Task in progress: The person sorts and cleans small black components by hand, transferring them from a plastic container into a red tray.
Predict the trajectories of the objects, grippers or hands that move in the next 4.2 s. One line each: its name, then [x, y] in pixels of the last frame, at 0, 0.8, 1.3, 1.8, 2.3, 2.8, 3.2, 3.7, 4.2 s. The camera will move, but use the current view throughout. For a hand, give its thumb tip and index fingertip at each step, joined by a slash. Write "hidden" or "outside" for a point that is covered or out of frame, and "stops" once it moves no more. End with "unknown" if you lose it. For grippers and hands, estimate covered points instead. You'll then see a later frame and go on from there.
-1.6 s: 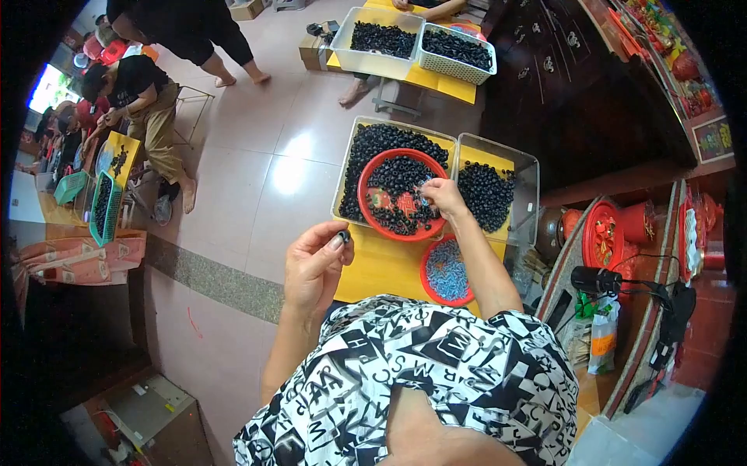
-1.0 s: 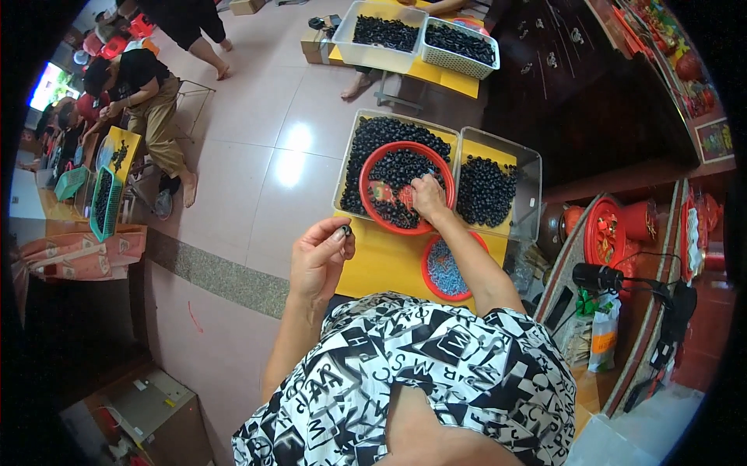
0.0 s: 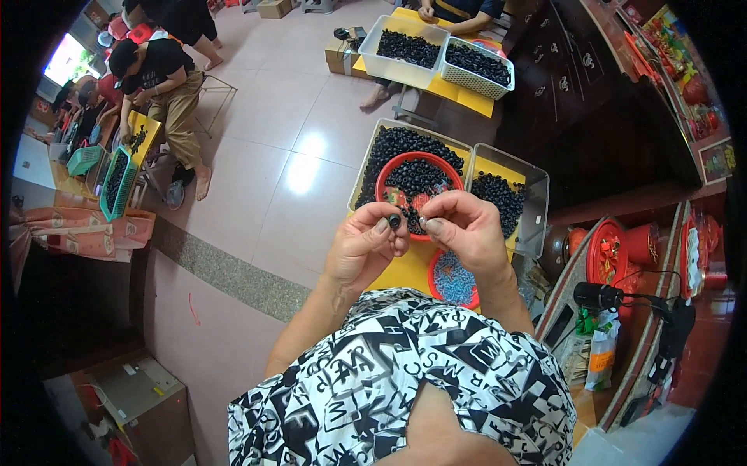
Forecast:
black round plastic cap: [394, 221] [413, 239] [407, 242] [406, 243] [410, 247] [411, 247] [417, 262] [422, 277] [417, 256]
small black plastic insert: [423, 220] [421, 235] [439, 236] [432, 243] [421, 248] hidden hidden hidden hidden
left hand: [385, 225]/[396, 211] [407, 250]/[411, 231] [397, 248]/[405, 229] [396, 247]/[405, 230] [402, 256]/[409, 235] [407, 255]/[412, 238] [412, 267]/[416, 255] [423, 281]/[427, 268] [415, 263]/[421, 246]
right hand: [431, 226]/[426, 213] [424, 245]/[423, 228] [447, 239]/[435, 222] [441, 243]/[432, 230] [428, 254]/[426, 243] [427, 253]/[425, 247] [428, 267]/[428, 259] [429, 285]/[415, 274] [423, 263]/[410, 254]

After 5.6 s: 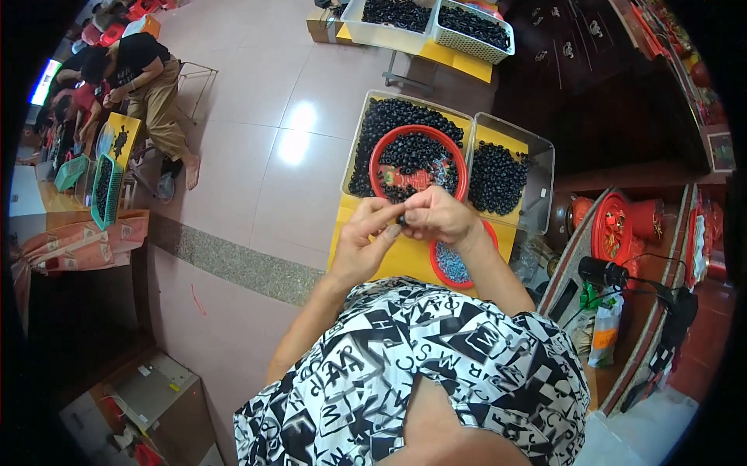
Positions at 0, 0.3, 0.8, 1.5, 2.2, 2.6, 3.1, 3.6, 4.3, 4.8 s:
black round plastic cap: [402, 219] [409, 242] [425, 249] [438, 244] [375, 216] [360, 217] [351, 212] [355, 211] [421, 241] [392, 235]
left hand: [398, 230]/[403, 211] [409, 251]/[414, 231] [418, 254]/[429, 241] [431, 246]/[441, 233] [368, 219]/[377, 207] [355, 221]/[362, 207] [347, 217]/[351, 204] [349, 217]/[356, 203] [407, 247]/[418, 227] [385, 243]/[392, 225]
right hand: [407, 214]/[400, 222] [423, 247]/[420, 230] [437, 255]/[435, 242] [446, 244]/[445, 233] [466, 188]/[464, 186] [419, 184]/[418, 181] [443, 167]/[441, 162] [439, 166]/[441, 162] [445, 250]/[447, 242] [431, 232]/[430, 214]

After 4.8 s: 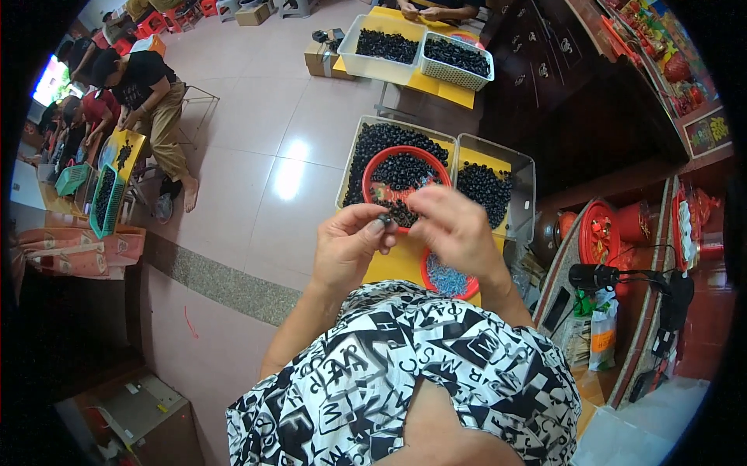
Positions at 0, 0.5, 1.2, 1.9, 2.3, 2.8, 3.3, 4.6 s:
black round plastic cap: [385, 219] [333, 228] [326, 225] [391, 224] [402, 227] [397, 235] [406, 244] hidden
small black plastic insert: hidden hidden hidden [417, 212] [418, 228] [405, 236] hidden hidden
left hand: [379, 226]/[385, 211] [329, 232]/[333, 218] [320, 230]/[323, 217] [384, 230]/[390, 213] [391, 232]/[400, 215] [389, 242]/[396, 223] [399, 247]/[402, 233] [353, 218]/[357, 211]
right hand: [419, 218]/[418, 201] [422, 192]/[421, 188] [409, 192]/[411, 190] [425, 212]/[416, 201] [429, 230]/[420, 221] [414, 239]/[409, 229] [410, 248]/[395, 239] [459, 200]/[464, 195]

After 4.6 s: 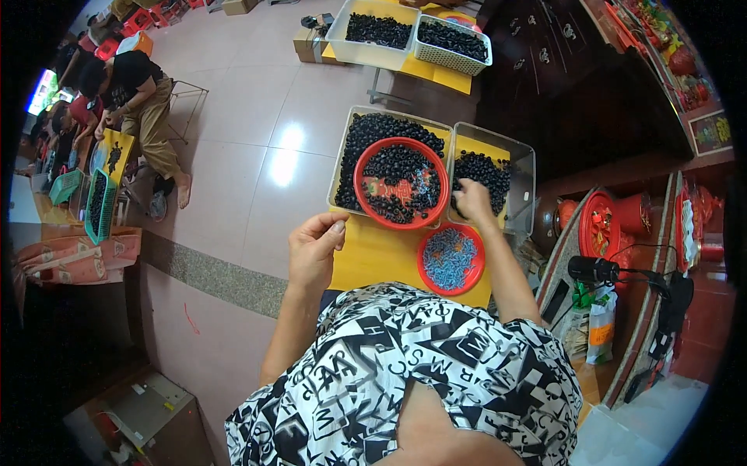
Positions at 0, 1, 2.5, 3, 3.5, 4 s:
black round plastic cap: hidden [382, 214] [347, 225] [355, 220] [357, 224] [349, 231]
left hand: [341, 224]/[346, 216] [379, 225]/[379, 204] [338, 229]/[349, 213] [343, 225]/[357, 203] [347, 225]/[360, 211] [339, 234]/[350, 220]
right hand: [456, 193]/[461, 187] [391, 205]/[380, 209] [426, 177]/[426, 169] [429, 176]/[427, 178] [425, 175]/[422, 172] [423, 182]/[420, 175]

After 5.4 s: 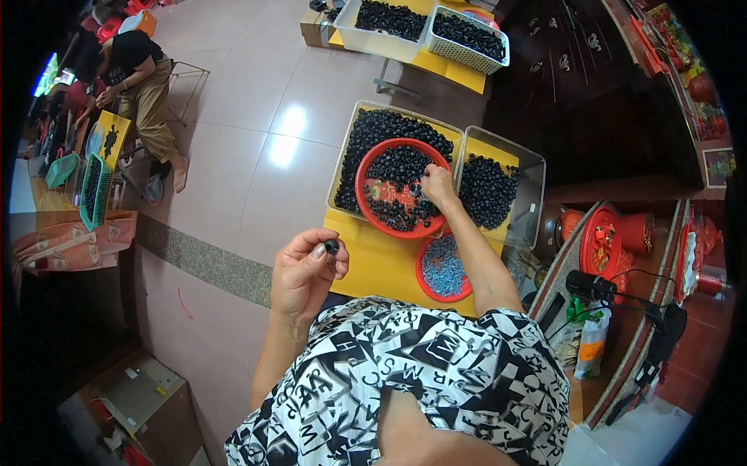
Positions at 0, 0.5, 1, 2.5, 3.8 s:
black round plastic cap: [331, 247] [331, 246] [362, 252] [394, 213] [400, 294]
left hand: [320, 248]/[332, 234] [320, 247]/[331, 234] [351, 250]/[362, 236] [399, 218]/[398, 214] [400, 305]/[401, 289]
right hand: [426, 178]/[427, 174] [428, 183]/[426, 182] [439, 202]/[434, 198] [454, 245]/[453, 240] [411, 300]/[412, 292]

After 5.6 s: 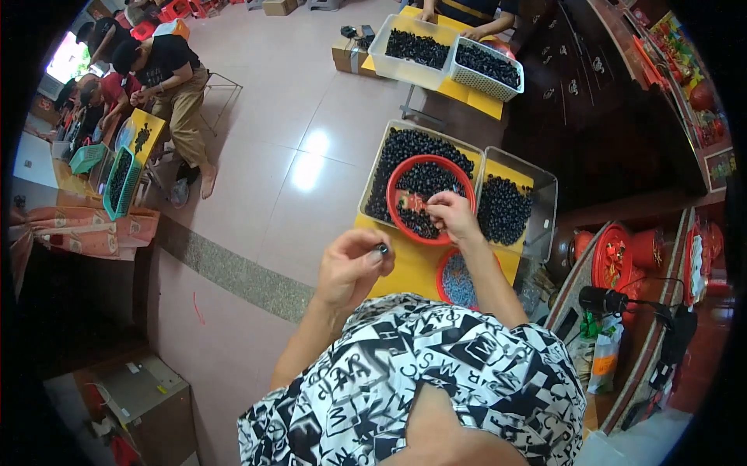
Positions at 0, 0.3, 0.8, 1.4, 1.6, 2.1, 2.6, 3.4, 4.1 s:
black round plastic cap: [382, 248] [432, 258] [443, 273] [441, 275] [441, 278] [433, 278] [435, 274] [440, 285] [443, 285]
small black plastic insert: [426, 206] [465, 237] [466, 274] [454, 279] [450, 279] [449, 279] [449, 278] hidden hidden
left hand: [376, 258]/[377, 239] [423, 262]/[430, 246] [434, 277]/[443, 261] [435, 281]/[440, 266] [437, 284]/[441, 268] [430, 282]/[436, 273] [434, 281]/[437, 266] [432, 286]/[440, 277] [435, 289]/[447, 280]
right hand: [428, 207]/[429, 204] [473, 236]/[470, 228] [473, 278]/[471, 266] [459, 286]/[461, 278] [457, 287]/[457, 280] [452, 283]/[450, 279] [456, 281]/[454, 277] [445, 290]/[438, 277] [444, 289]/[432, 284]

